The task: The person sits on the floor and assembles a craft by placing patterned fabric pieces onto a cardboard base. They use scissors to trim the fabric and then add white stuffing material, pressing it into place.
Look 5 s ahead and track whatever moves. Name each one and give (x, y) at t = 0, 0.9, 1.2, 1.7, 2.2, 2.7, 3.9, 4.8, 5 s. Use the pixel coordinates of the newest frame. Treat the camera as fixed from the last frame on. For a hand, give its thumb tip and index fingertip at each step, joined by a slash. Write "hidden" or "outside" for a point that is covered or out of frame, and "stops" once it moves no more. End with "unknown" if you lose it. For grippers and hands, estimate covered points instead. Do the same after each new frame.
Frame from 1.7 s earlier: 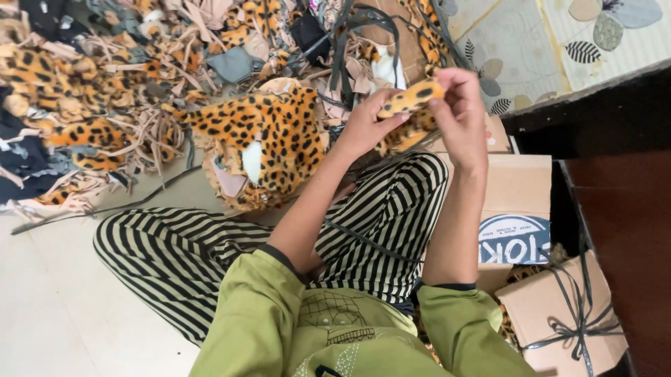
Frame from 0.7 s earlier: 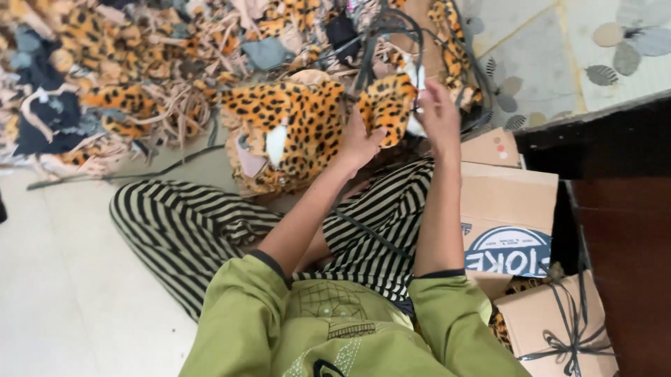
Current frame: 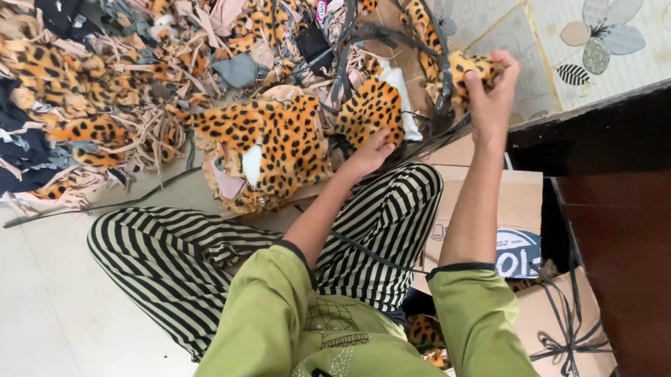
long leopard-print fabric piece: (472, 75) (341, 134) (282, 164) (240, 190) (244, 227) (263, 217) (229, 170) (221, 176) (221, 178)
left hand: (393, 146)/(389, 130) (286, 108)/(335, 112) (271, 148)/(271, 135) (220, 184)/(224, 171) (164, 220)/(202, 218) (254, 228)/(253, 214) (230, 184)/(211, 156) (209, 163)/(200, 151) (205, 160)/(208, 154)
right hand: (470, 79)/(489, 59) (361, 103)/(358, 76) (303, 132)/(303, 102) (271, 205)/(270, 192) (295, 211)/(285, 199) (281, 185)/(269, 175) (236, 119)/(206, 109) (244, 141)/(233, 138) (233, 158)/(230, 128)

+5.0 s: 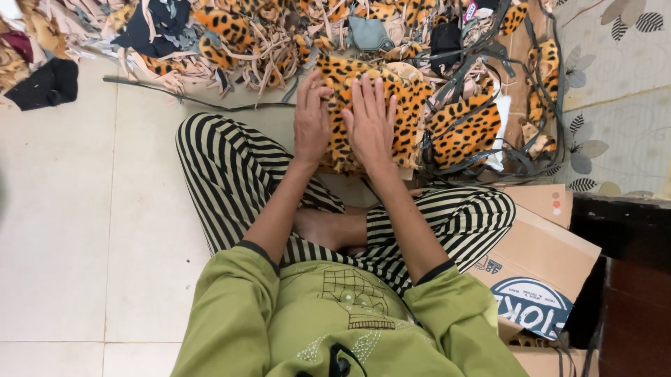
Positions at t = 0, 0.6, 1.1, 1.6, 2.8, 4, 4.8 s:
left hand: (323, 97)/(330, 93) (298, 110)/(296, 88) (304, 122)/(309, 109) (309, 125)/(312, 120) (319, 122)/(310, 113) (339, 95)/(336, 103) (385, 140)/(366, 98)
right hand: (341, 107)/(354, 79) (367, 105)/(372, 83) (344, 158)/(349, 153) (351, 147)/(345, 135) (352, 131)/(347, 116) (380, 81)/(385, 63) (366, 107)/(372, 82)

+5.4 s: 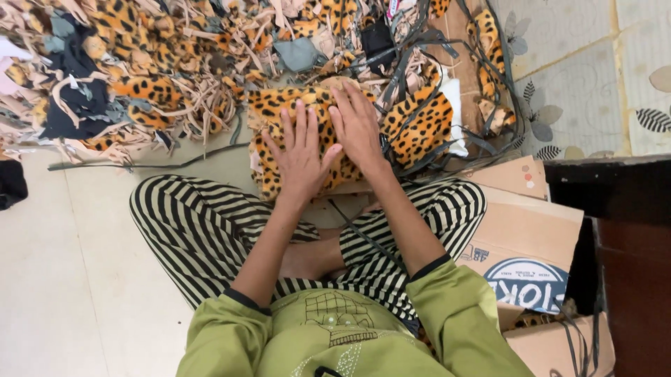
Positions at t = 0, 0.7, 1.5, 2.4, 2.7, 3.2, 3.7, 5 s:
small leopard-print fabric scrap: hidden hidden (311, 47) (290, 78) (289, 89) (299, 122) (287, 130) hidden
left hand: (344, 147)/(313, 109) (339, 116)/(319, 97) (306, 54)/(286, 36) (285, 85)/(278, 96) (284, 100)/(270, 107) (286, 132)/(274, 129) (260, 132)/(248, 128) (323, 129)/(319, 136)
right hand: (329, 108)/(331, 87) (323, 47)/(319, 47) (332, 33)/(318, 25) (297, 101)/(286, 79) (306, 108)/(303, 92) (312, 111)/(311, 107) (306, 122)/(306, 109) (409, 161)/(395, 148)

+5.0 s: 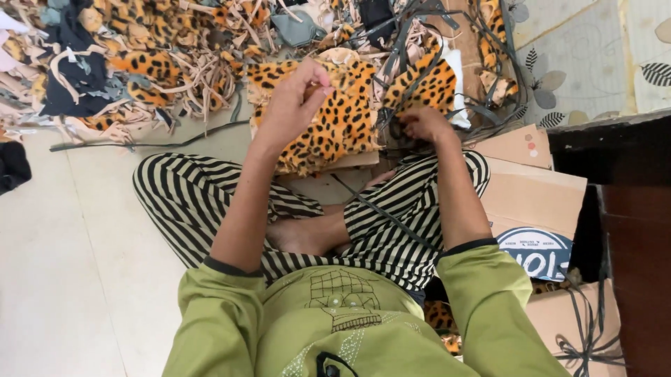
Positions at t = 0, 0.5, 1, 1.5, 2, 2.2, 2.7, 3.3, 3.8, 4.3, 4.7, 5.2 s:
small leopard-print fabric scrap: hidden hidden (406, 147) (401, 146) (357, 126) (353, 133) (353, 147) (329, 89) (285, 45) (294, 77) (306, 83) (313, 68)
black-handled scissors: hidden hidden (441, 125) (418, 133) (410, 154) (403, 152) (390, 134) (416, 102) (415, 100) (418, 104) stops
left hand: (328, 88)/(324, 94) (383, 113)/(394, 108) (441, 104)/(440, 116) (429, 106)/(426, 107) (377, 106)/(394, 79) (377, 117)/(397, 86) (381, 142)/(399, 115) (347, 83)/(342, 43) (265, 16)/(264, 21) (269, 55)/(269, 59) (290, 64)/(289, 63) (307, 81)/(302, 78)
right hand: (414, 131)/(399, 119) (395, 125)/(405, 122) (424, 141)/(433, 143) (413, 147)/(418, 130) (411, 185)/(398, 155) (404, 183)/(390, 155) (390, 164)/(379, 133) (401, 125)/(422, 105) (422, 102)/(423, 95) (308, 81)/(313, 69) (309, 87)/(316, 80) (327, 60)/(331, 61)

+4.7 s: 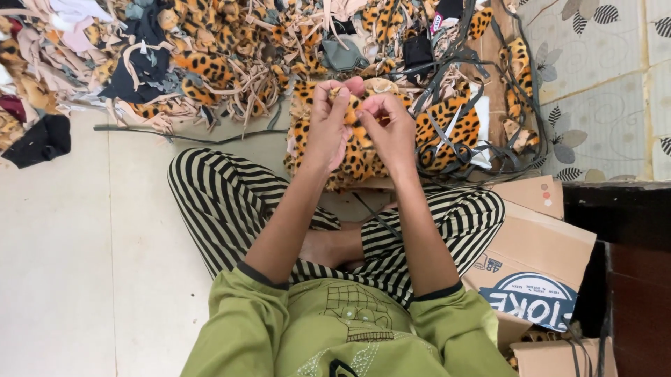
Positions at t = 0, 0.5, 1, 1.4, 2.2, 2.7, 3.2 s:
small leopard-print fabric scrap: (354, 109) (364, 97) (325, 113) hidden hidden hidden hidden
left hand: (344, 90)/(343, 89) (357, 108)/(354, 104) (325, 132)/(314, 127) (337, 127)/(329, 101) (341, 130)/(333, 104) (354, 133)/(352, 105) (372, 134)/(365, 106)
right hand: (355, 112)/(362, 107) (378, 92)/(381, 93) (331, 106)/(327, 91) (338, 123)/(336, 95) (344, 128)/(345, 103) (353, 132)/(357, 108) (374, 136)/(382, 112)

